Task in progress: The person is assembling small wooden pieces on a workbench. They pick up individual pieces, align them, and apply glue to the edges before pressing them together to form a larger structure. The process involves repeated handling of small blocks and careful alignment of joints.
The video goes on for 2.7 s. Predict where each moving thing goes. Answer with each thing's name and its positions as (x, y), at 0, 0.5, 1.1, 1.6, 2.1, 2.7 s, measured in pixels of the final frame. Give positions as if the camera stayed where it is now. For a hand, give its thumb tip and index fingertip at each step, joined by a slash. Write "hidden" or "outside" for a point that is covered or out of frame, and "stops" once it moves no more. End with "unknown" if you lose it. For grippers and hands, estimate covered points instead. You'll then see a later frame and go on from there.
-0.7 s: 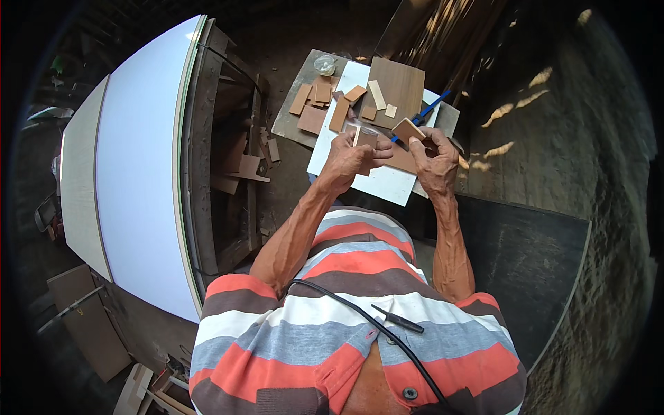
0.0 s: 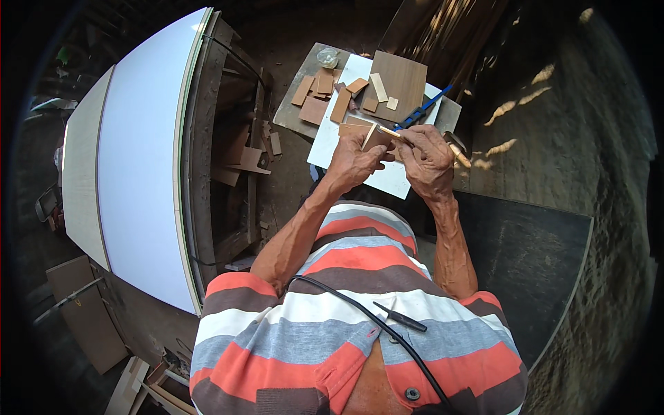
left hand: (384, 145)/(390, 142) (383, 147)/(388, 143) (383, 143)/(388, 140) (380, 141)/(383, 137) (384, 144)/(387, 137) (366, 120)/(388, 125)
right hand: (402, 143)/(403, 135) (397, 141)/(398, 134) (394, 137)/(395, 125) (393, 144)/(399, 120) (392, 140)/(392, 130) (398, 142)/(393, 126)

